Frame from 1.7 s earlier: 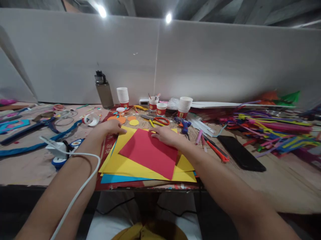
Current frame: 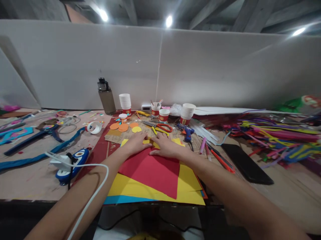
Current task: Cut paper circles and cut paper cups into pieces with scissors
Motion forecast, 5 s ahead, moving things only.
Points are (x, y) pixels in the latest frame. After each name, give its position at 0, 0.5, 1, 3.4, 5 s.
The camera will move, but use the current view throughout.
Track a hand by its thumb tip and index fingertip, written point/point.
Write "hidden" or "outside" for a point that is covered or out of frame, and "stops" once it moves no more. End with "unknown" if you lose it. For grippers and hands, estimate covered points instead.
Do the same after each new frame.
scissors with yellow and red handles: (159, 127) (159, 127) (156, 128) (150, 128) (147, 127)
right hand: (149, 154)/(149, 141) (156, 144)/(155, 140) (162, 133)/(163, 129) (151, 125)/(153, 121) unknown

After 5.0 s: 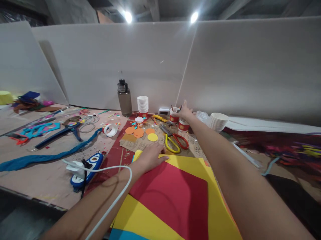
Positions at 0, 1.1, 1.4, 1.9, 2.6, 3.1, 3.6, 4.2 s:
stacked paper cups holding tools: hidden (162, 117) (138, 131) (126, 134) stops
left hand: (167, 158)/(164, 154) (166, 153)/(163, 153) (179, 183)/(175, 181) (176, 183)/(180, 181) (178, 179)/(175, 177) (168, 157)/(166, 160) (165, 153)/(163, 157) (165, 157)/(159, 159)

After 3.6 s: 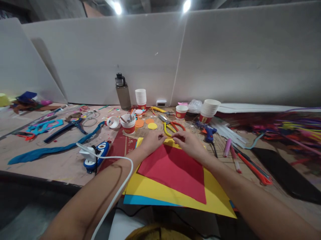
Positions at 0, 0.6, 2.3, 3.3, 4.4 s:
stacked paper cups holding tools: (128, 124) (128, 124) (114, 134) stops
right hand: (174, 138)/(171, 139) (176, 137)/(179, 144) (112, 147)/(113, 139) (166, 141)/(164, 138) (169, 148)/(166, 148)

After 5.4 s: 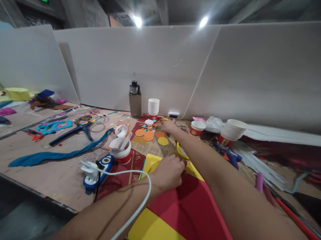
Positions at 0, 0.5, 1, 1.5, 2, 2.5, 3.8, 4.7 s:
thin orange strip: hidden hidden (183, 149) (178, 158) (181, 160) (184, 163) (198, 184) (198, 207)
left hand: (183, 171)/(181, 169) (186, 164)/(184, 162) (183, 149)/(182, 154) (182, 149)/(182, 153) (175, 143)/(175, 148) (168, 141)/(169, 142) (194, 193)/(193, 187) (202, 205)/(191, 202)

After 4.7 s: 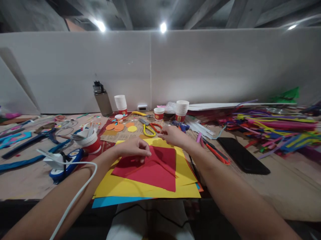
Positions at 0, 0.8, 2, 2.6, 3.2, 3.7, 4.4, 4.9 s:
red and white paper cup: (182, 104) (181, 105) (182, 99) (147, 118) (144, 130) (142, 128) (134, 120) (131, 121)
left hand: (152, 154)/(147, 158) (148, 137)/(146, 141) (149, 139)/(148, 143) (130, 118)/(140, 121) (151, 143)/(148, 124) (148, 135)/(141, 121) (134, 122)/(133, 121) (131, 122)/(126, 120)
right hand: (158, 135)/(161, 139) (180, 102)/(179, 102) (183, 99)/(183, 98) (158, 118)/(154, 118) (157, 138)/(148, 137) (152, 135)/(148, 126) (159, 127)/(159, 125) (149, 130)/(151, 126)

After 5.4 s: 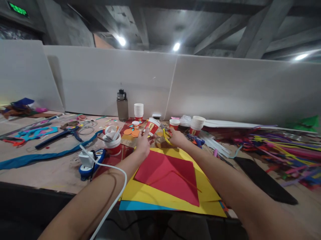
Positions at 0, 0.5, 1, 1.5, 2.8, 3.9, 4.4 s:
red and white paper cup: (152, 127) (153, 125) (152, 122) (155, 122) (157, 123) stops
scissors with yellow and red handles: (172, 139) (183, 142) (179, 145) (180, 147) (180, 149) stops
left hand: (150, 126)/(148, 130) (154, 130)/(148, 125) (151, 127)/(147, 128) (154, 128)/(149, 128) (157, 130)/(152, 128) stops

